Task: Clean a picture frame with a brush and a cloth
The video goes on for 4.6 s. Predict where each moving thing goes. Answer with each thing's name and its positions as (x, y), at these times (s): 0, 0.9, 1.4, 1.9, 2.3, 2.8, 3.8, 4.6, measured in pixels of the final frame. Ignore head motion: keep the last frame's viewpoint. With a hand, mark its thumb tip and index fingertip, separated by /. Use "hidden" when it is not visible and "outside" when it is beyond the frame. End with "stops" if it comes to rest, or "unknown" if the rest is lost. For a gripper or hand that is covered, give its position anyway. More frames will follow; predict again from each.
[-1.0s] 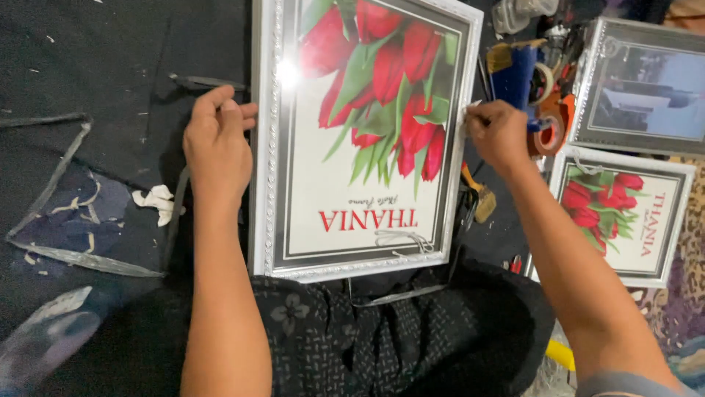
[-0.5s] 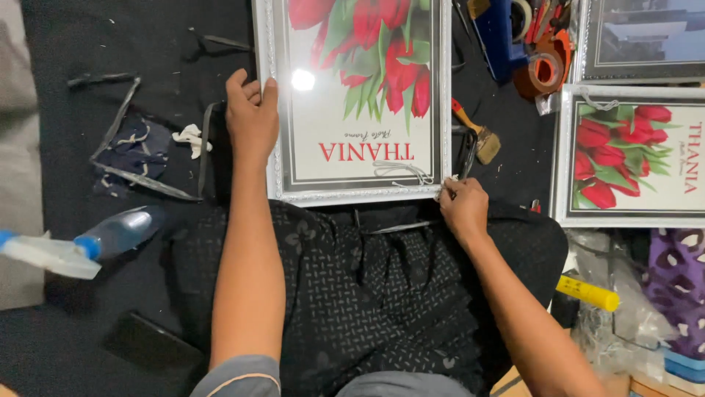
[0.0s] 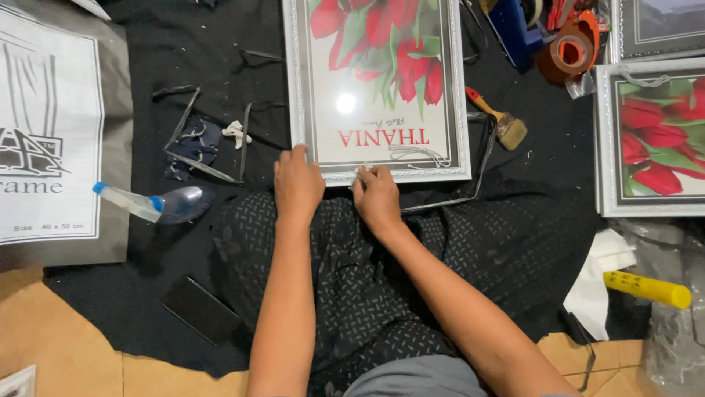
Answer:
white picture frame with red tulip print: (374, 61) (383, 75) (389, 68) (390, 67) (395, 69) (406, 58) (389, 70) (385, 72)
small white wiping cloth: (363, 170) (410, 174) (472, 171) (330, 176) (378, 171) (449, 148) hidden (349, 98)
left hand: (314, 165)/(305, 146) (410, 177)/(408, 170) (472, 173)/(460, 171) (331, 184)/(320, 183) (381, 175)/(373, 172) (451, 150)/(447, 145) (446, 134)/(444, 124) (356, 103)/(346, 100)
right hand: (358, 181)/(359, 171) (456, 102)/(457, 92) (444, 99)/(448, 93) (447, 100)/(454, 87) (445, 98)/(453, 90) (448, 96)/(450, 90) (451, 92)/(447, 90) (455, 88)/(453, 90)

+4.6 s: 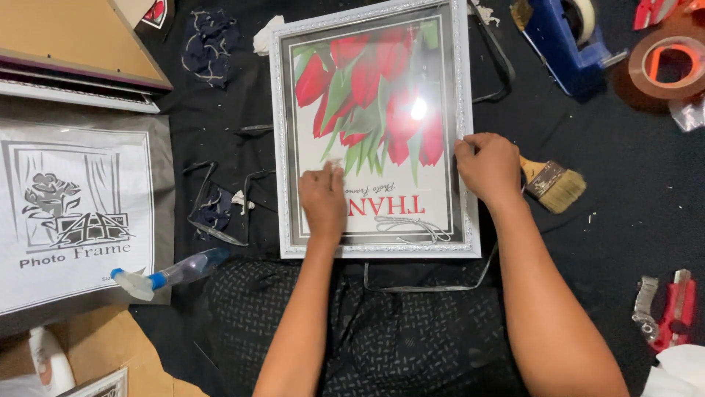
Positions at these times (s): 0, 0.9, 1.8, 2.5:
small white wiping cloth: (334, 165) (300, 152) (379, 112) (441, 86)
left hand: (341, 171)/(332, 168) (300, 158)/(294, 148) (380, 118)/(373, 108) (438, 99)/(436, 81)
right hand: (461, 144)/(467, 141) (468, 145)/(467, 143) (458, 142)/(466, 130) (456, 120)/(463, 126)

